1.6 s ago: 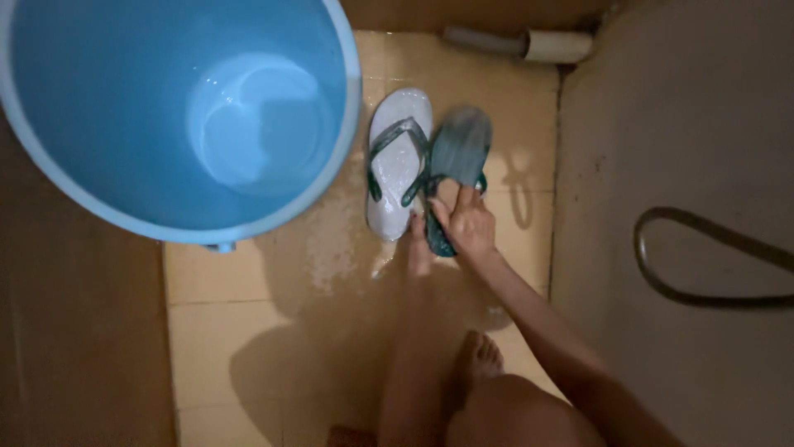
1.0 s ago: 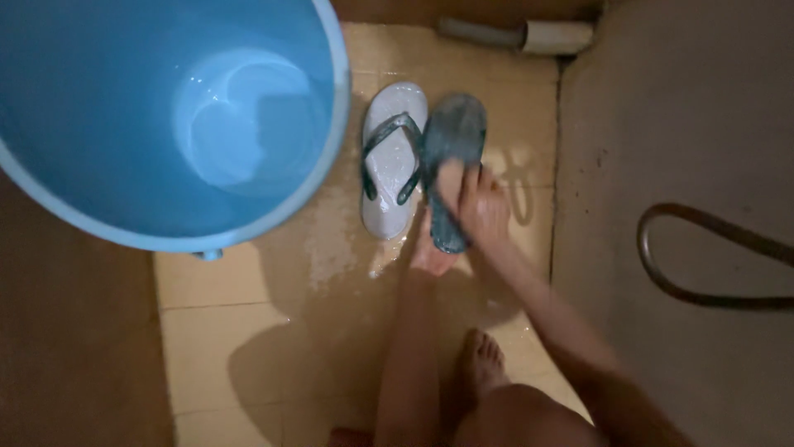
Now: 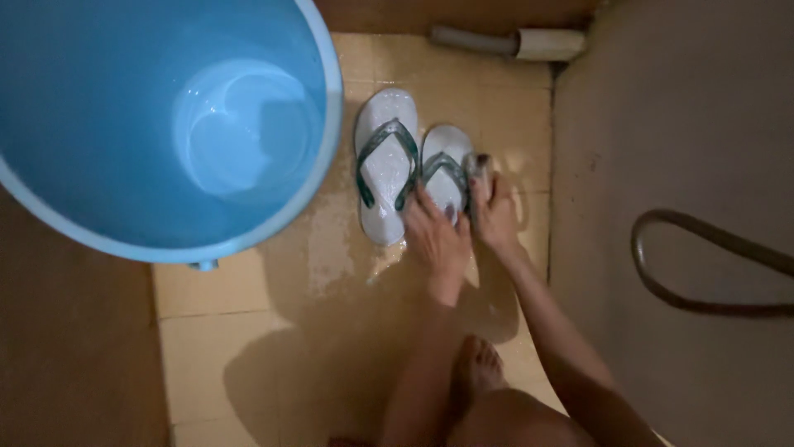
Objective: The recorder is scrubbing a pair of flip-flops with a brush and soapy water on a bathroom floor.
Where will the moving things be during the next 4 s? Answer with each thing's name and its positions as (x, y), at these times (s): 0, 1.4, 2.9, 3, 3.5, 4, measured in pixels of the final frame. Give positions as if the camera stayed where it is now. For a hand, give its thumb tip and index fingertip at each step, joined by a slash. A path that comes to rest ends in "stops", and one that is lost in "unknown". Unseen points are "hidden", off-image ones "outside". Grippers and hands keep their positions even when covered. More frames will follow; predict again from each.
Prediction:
white and green flip-flop: (444, 189) (449, 208) stops
small scrub brush: (479, 181) (443, 139) (455, 181) (464, 205) (465, 137) (459, 197)
left hand: (465, 210)/(417, 181) (434, 208)/(418, 186) (440, 210)/(419, 189) (440, 206)/(421, 185) stops
right hand: (475, 182)/(487, 175) (434, 145)/(449, 121) (447, 185)/(450, 159) (457, 207)/(463, 181) (452, 154)/(454, 129) (457, 200)/(461, 173)

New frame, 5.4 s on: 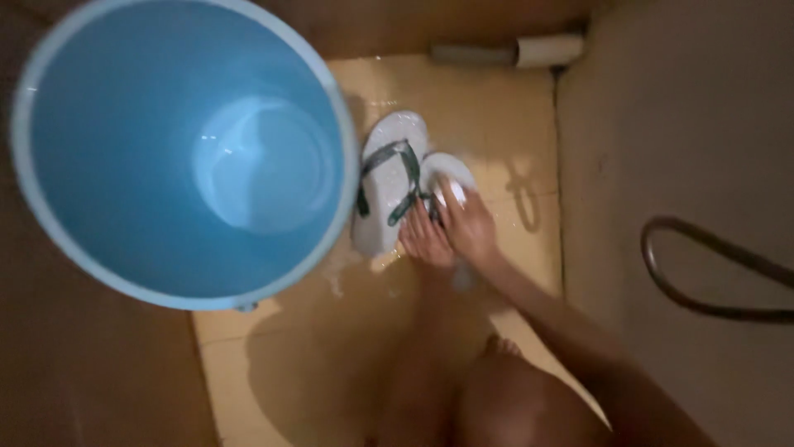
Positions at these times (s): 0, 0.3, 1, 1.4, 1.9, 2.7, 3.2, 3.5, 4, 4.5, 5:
white and green flip-flop: (452, 220) (457, 220) (465, 190) (466, 213) (471, 216) (465, 221) (469, 213) (467, 219) (466, 218) (466, 212) (476, 211)
small scrub brush: (449, 200) (464, 125) (505, 177) (488, 236) (488, 210) (488, 226) (486, 211) (486, 241) (462, 185) (462, 197) (466, 123)
left hand: (437, 218)/(417, 197) (447, 216)/(422, 194) (469, 237)/(487, 213) (465, 225)/(465, 194) (472, 232)/(463, 194) (461, 231)/(461, 198) (461, 226)/(461, 192) (459, 227)/(455, 191) (491, 252)/(438, 217) (490, 252)/(443, 219) (482, 239)/(452, 214)
right hand: (453, 196)/(453, 164) (459, 139)/(464, 107) (503, 172)/(520, 148) (482, 240)/(486, 218) (476, 213)/(494, 201) (490, 197)/(499, 187) (480, 203)/(490, 187) (486, 230)/(493, 216) (455, 194)/(480, 160) (460, 176)/(465, 144) (450, 134)/(484, 121)

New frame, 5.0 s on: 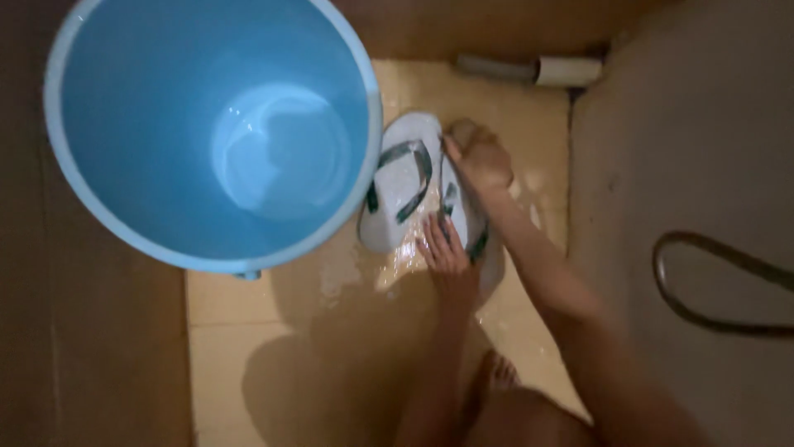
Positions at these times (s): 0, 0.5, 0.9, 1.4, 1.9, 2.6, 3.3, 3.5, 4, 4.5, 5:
white and green flip-flop: (468, 217) (482, 205) (451, 209) (451, 226) (445, 227) (444, 237) (446, 225) (448, 225) (472, 257) (475, 276) (469, 240)
small scrub brush: (463, 140) (534, 191) (474, 216) (449, 217) (442, 218) (444, 235) (450, 179) (455, 202) (500, 212) (506, 221) (510, 255)
left hand: (472, 246)/(444, 218) (467, 226)/(469, 249) (415, 245)/(434, 238) (437, 240)/(434, 245) (425, 238)/(424, 236) (423, 244)/(423, 247) (422, 231)/(423, 240) (422, 234)/(422, 241) (444, 242)/(443, 202) (476, 305)/(431, 257) (472, 229)/(454, 202)
right hand: (448, 149)/(479, 140) (553, 156)/(535, 178) (455, 218)/(482, 213) (441, 217)/(467, 195) (435, 208)/(463, 196) (442, 196)/(472, 172) (448, 196)/(467, 181) (449, 203)/(475, 184) (481, 209)/(511, 195) (495, 206)/(513, 212) (509, 225)/(516, 228)

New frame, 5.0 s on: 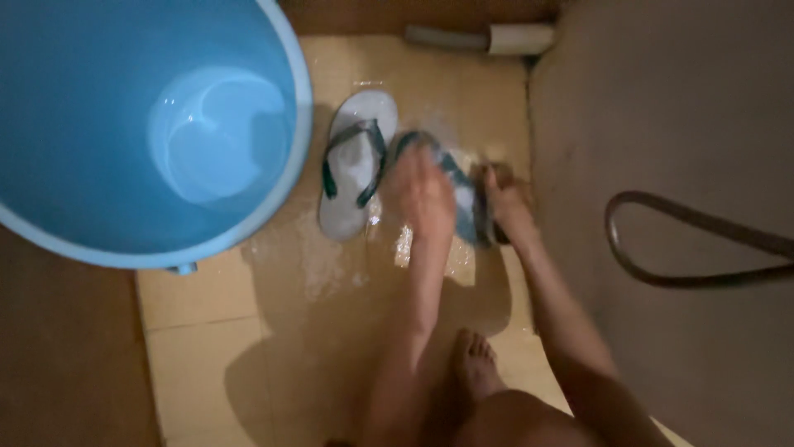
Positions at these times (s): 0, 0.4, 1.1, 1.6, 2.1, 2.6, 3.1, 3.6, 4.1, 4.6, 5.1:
white and green flip-flop: (444, 186) (454, 173) (445, 162) (435, 161) (444, 165) (433, 158) (424, 170) (422, 162) stops
white and green flip-flop: (356, 164) (356, 164) (356, 164) (356, 164) (356, 164) (356, 164) (356, 164) (370, 143) (371, 148) (369, 154) (368, 138)
small scrub brush: (489, 204) (499, 188) (455, 125) (429, 126) (432, 174) (450, 104) (482, 159) (474, 162) (378, 114) (374, 101) (477, 117)
left hand: (446, 176)/(424, 147) (470, 218)/(424, 169) (458, 206)/(406, 166) (446, 205)/(404, 172) (458, 212)/(405, 171) (454, 199)/(400, 165) (403, 185)/(399, 174) (426, 170)/(403, 144) (419, 169)/(372, 134) (416, 169)/(370, 136) (393, 166)/(384, 128)
right hand: (484, 172)/(493, 176) (496, 165)/(509, 170) (446, 162)/(462, 137) (430, 153)/(445, 130) (439, 138)/(462, 105) (440, 96)/(444, 96) (475, 131)/(486, 140) (455, 156)/(466, 147) (367, 104)/(387, 76) (372, 108)/(393, 83) (480, 68)/(481, 93)

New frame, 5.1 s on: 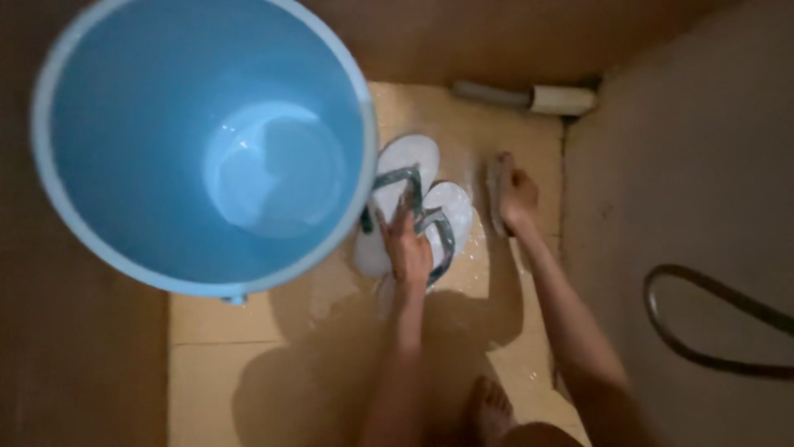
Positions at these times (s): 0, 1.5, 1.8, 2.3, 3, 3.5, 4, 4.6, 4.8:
white and green flip-flop: (432, 242) (432, 242) (451, 255) (450, 260) (447, 256) (451, 256) (448, 250) (458, 265) (455, 262)
white and green flip-flop: (396, 205) (413, 211) (401, 206) (401, 209) (399, 208) (401, 209) (398, 206) (415, 213) (400, 213)
small scrub brush: (499, 195) (499, 182) (426, 174) (407, 197) (425, 147) (402, 197) (417, 169) (491, 178) (505, 192)
left hand: (414, 231)/(411, 197) (454, 247)/(402, 198) (453, 258)/(382, 219) (456, 257)/(374, 228) (452, 250)/(375, 226) (452, 252)/(372, 225) (454, 252)/(374, 227) (466, 259)/(389, 235) (478, 278)/(422, 247)
right hand: (507, 155)/(505, 172) (488, 190)/(512, 167) (431, 189)/(434, 169) (413, 202)/(419, 171) (425, 163)/(431, 155) (416, 173)/(427, 156) (416, 182)/(437, 163) (473, 185)/(503, 168) (492, 180)/(511, 177)

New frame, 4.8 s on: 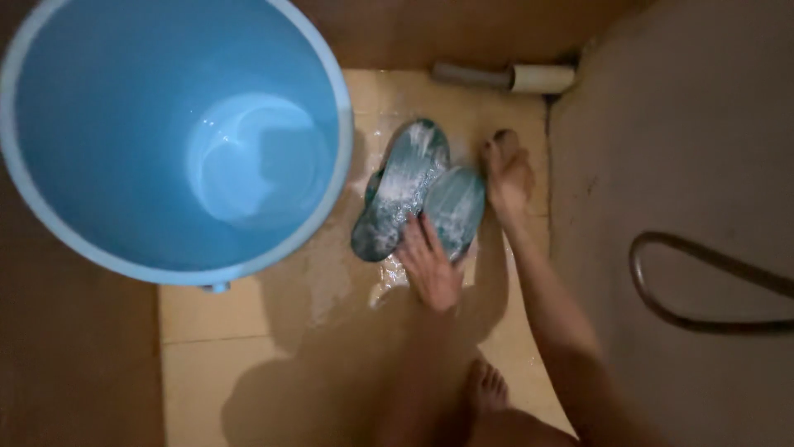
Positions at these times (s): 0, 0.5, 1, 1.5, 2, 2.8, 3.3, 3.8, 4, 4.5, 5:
white and green flip-flop: (452, 225) (470, 204) (455, 220) stops
small scrub brush: (501, 156) (506, 185) (478, 208) (467, 215) (481, 147) (467, 172) (474, 169) (466, 156) (470, 160) (463, 186) (454, 173)
left hand: (476, 242)/(417, 211) (425, 209)/(433, 203) (456, 218)/(436, 185) (446, 214)/(432, 183) (441, 218)/(427, 188) (440, 212)/(428, 183) (442, 217)/(428, 188) (439, 216)/(423, 188) (439, 215)/(424, 187) (440, 216)/(423, 188) (443, 219)/(441, 196)
right hand: (487, 144)/(507, 142) (501, 171)/(511, 174) (478, 195)/(483, 204) (456, 208)/(486, 198) (465, 164)/(479, 137) (454, 180)/(472, 152) (460, 174)/(467, 151) (461, 155)/(477, 144) (458, 162)/(468, 139) (464, 185)/(472, 160) (463, 182)/(468, 156)

